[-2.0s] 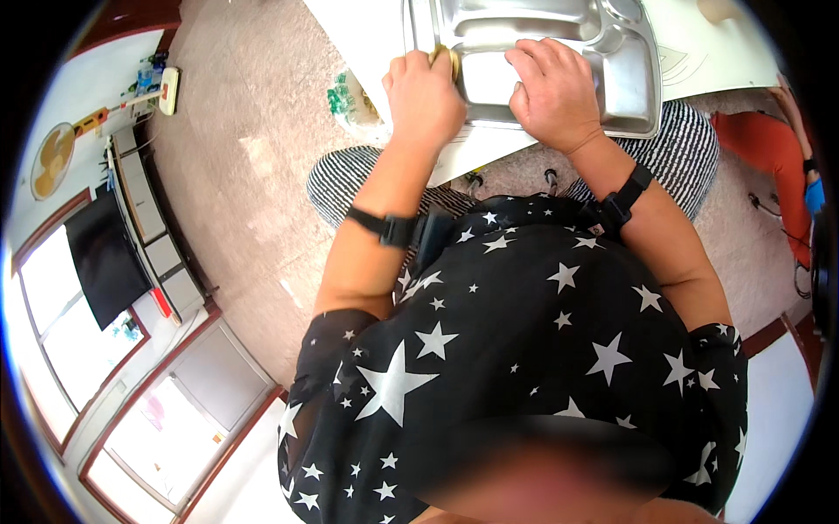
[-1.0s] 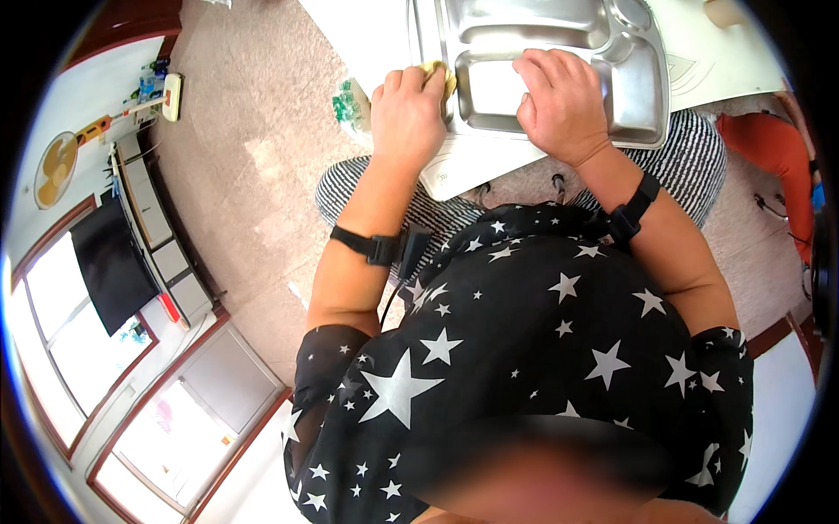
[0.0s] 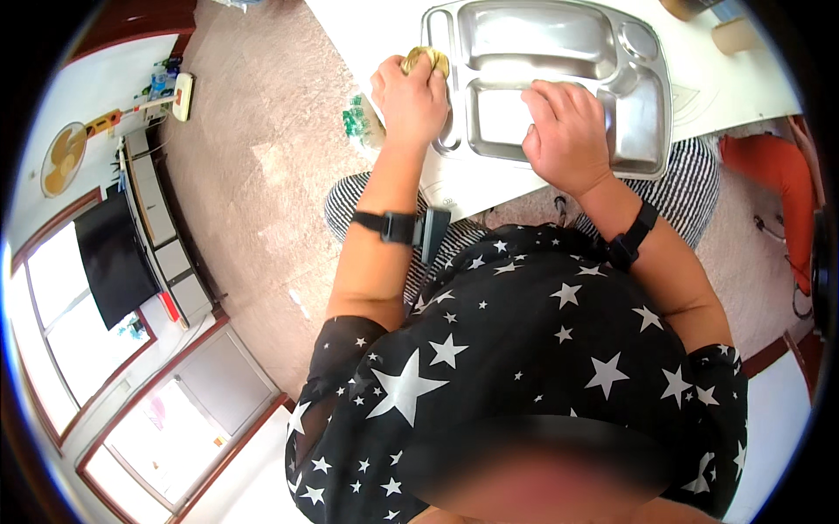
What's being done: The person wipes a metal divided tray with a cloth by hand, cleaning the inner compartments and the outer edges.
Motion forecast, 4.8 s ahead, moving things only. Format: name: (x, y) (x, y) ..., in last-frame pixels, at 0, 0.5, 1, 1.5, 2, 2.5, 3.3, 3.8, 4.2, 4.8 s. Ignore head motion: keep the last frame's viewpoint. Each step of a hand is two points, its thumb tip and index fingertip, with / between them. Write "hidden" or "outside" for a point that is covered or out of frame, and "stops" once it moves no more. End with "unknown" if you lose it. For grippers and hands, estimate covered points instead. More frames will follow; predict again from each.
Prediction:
steel divided tray: (545, 84) (547, 82) (546, 82) (548, 82) (550, 83) (533, 97) stops
crumpled yellowish wiping wad: (426, 60) (426, 87) (422, 71) (442, 32) (448, 22) (447, 110) (431, 95) (434, 99) (414, 71) (409, 67)
left hand: (440, 76)/(430, 61) (438, 100)/(430, 82) (434, 85)/(426, 70) (447, 46)/(442, 29) (450, 45)/(447, 24) (449, 129)/(442, 108) (444, 108)/(428, 89) (443, 111)/(430, 94) (422, 69)/(404, 65) (418, 67)/(403, 64)
right hand: (537, 126)/(526, 96) (535, 127)/(527, 96) (535, 126)/(527, 95) (534, 126)/(526, 96) (534, 126)/(526, 97) (533, 139)/(521, 112) stops

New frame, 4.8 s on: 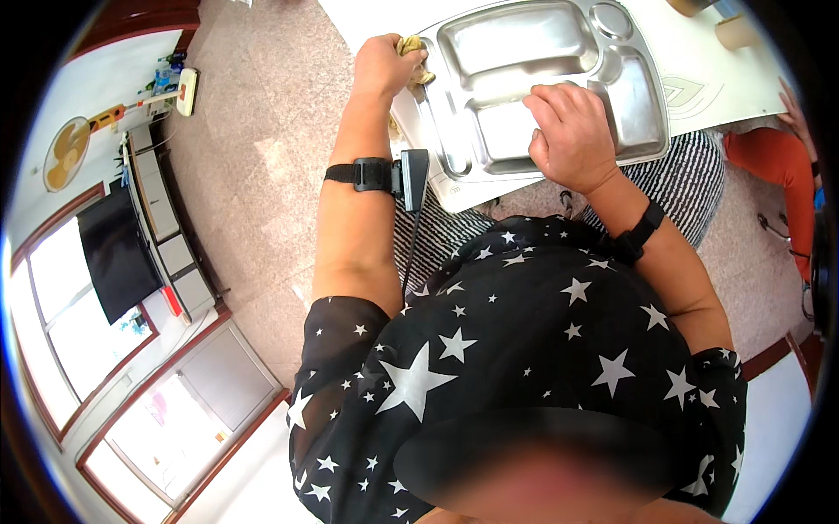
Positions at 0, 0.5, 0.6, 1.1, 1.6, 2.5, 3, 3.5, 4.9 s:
crumpled yellowish wiping wad: (416, 58) (414, 57) (414, 59) (414, 57) (419, 52) (443, 72) (451, 88) (408, 59) (414, 65)
left hand: (424, 57)/(409, 54) (428, 55)/(409, 54) (429, 58)/(409, 54) (430, 55)/(409, 52) (421, 75)/(416, 54) (441, 96)/(443, 80) (456, 114)/(456, 94) (424, 82)/(419, 64) (412, 81)/(417, 59)

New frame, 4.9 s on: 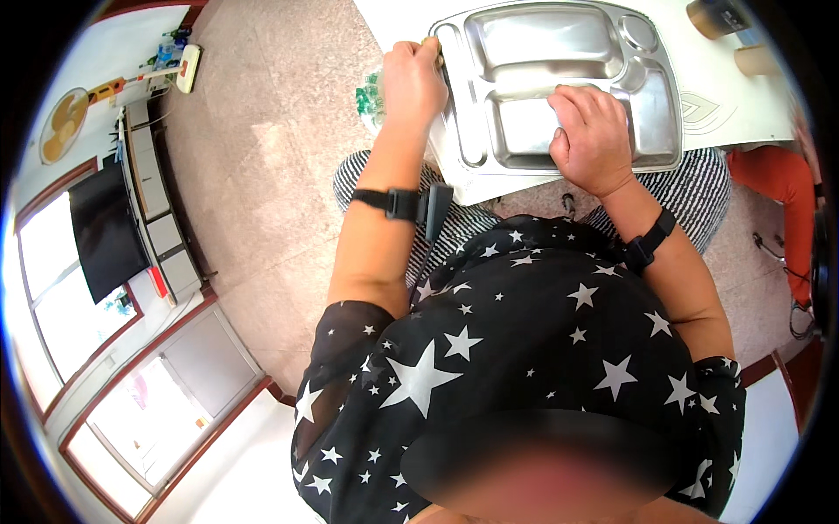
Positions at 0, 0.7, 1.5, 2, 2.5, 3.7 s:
crumpled yellowish wiping wad: (434, 51) (468, 18) (429, 16) (466, 23) (483, 123) (461, 34)
left hand: (430, 67)/(438, 46) (457, 25)/(464, 21) (425, 21)/(435, 14) (451, 27)/(461, 17) (473, 128)/(479, 120) (452, 54)/(460, 36)

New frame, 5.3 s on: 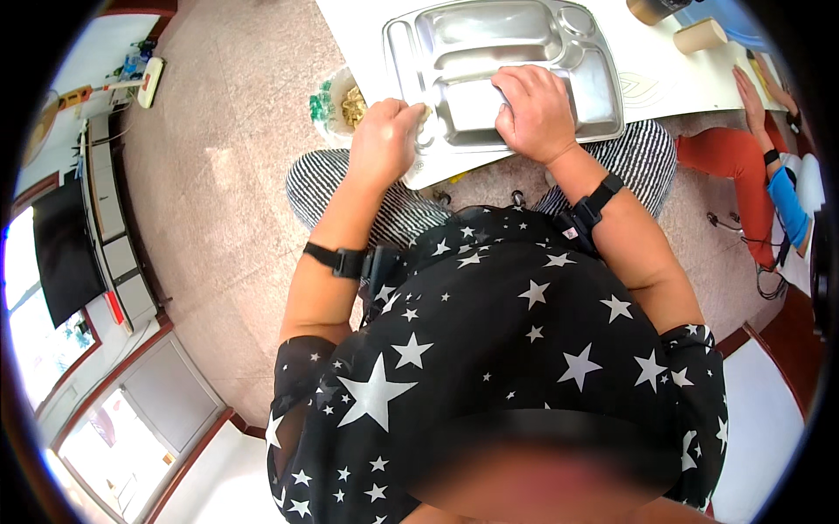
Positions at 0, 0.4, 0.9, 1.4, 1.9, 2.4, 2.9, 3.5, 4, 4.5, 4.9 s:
steel divided tray: (501, 75) (501, 73) (497, 74) (499, 75) (497, 77) (506, 72) (512, 67) (514, 69) (516, 68) (496, 69) (496, 75)
crumpled yellowish wiping wad: (423, 117) (464, 70) (435, 138) (438, 126) (407, 136) (403, 21) (494, 2) (500, 41) (499, 85) (549, 23) (540, 14)
left hand: (416, 124)/(422, 107) (450, 81)/(461, 69) (430, 161)/(438, 147) (434, 139)/(436, 130) (405, 142)/(406, 134) (392, 23)/(398, 18) outside (489, 45)/(499, 43) (480, 100)/(488, 82) (441, 82)/(427, 51) (447, 84)/(431, 52)
right hand: (508, 104)/(499, 81) (506, 107)/(501, 89) (507, 101)/(499, 83) (511, 98)/(504, 84) (509, 103)/(503, 86) (504, 112)/(499, 91) (497, 117)/(497, 98) (499, 117)/(494, 93) (498, 97)/(507, 68) (560, 24)/(555, 15) (548, 15)/(542, 11)

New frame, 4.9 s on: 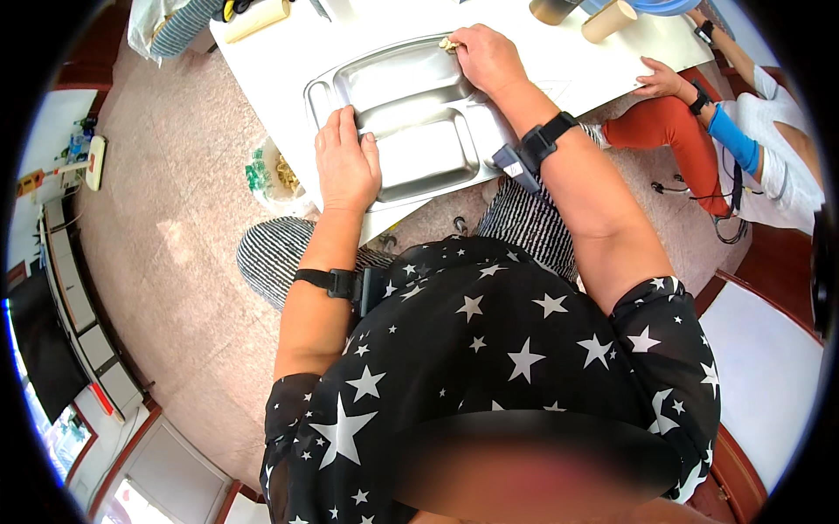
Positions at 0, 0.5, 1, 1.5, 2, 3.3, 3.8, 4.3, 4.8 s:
steel divided tray: (413, 118) (417, 117) (421, 118) (426, 117) (422, 116) (413, 118) (408, 119) (406, 120) (397, 104)
crumpled yellowish wiping wad: (448, 43) (466, 51) (480, 62) (497, 31) (529, 80) (339, 72) (322, 88) (352, 116) (369, 137)
left hand: (369, 136)/(349, 107) (368, 134)/(349, 106) (370, 134)/(349, 108) (368, 138)/(352, 112) (365, 136)/(346, 111) (390, 136)/(377, 132) (378, 131)/(369, 131) (369, 129)/(356, 128) (363, 152)/(350, 131)
right hand: (455, 43)/(450, 40) (474, 48)/(472, 49) (488, 60)/(488, 58) (505, 33)/(508, 32) (530, 89)/(529, 87) (347, 69)/(344, 69) (339, 88)/(324, 92) (364, 114)/(361, 113) (379, 126)/(362, 110)

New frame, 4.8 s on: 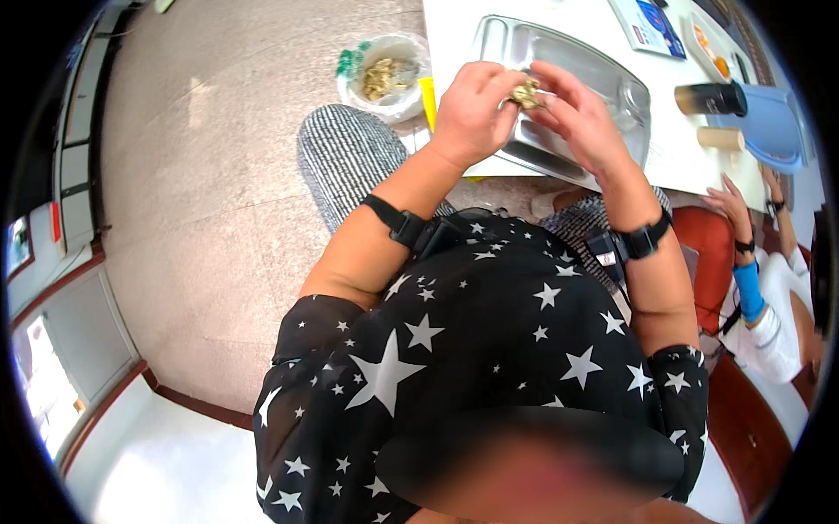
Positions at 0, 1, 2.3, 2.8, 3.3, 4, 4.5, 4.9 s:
tan paper roll: hidden outside (468, 129) (457, 131) (477, 144) (416, 103) outside (592, 5)
fresh tan paper sheet: hidden hidden (553, 129) (557, 133) (570, 143) (610, 191) (630, 208) (624, 202)
left hand: (509, 102)/(521, 78) outside (478, 108)/(485, 92) (458, 101)/(473, 88) (474, 107)/(489, 92) (415, 71)/(414, 65) outside (609, 16)/outside
right hand: (543, 91)/(528, 70) (601, 179)/(594, 161) (608, 129)/(587, 114) (626, 135)/(610, 116) (649, 142)/(632, 119) (646, 150)/(640, 167) (657, 174)/(644, 173) (651, 174)/(637, 169)

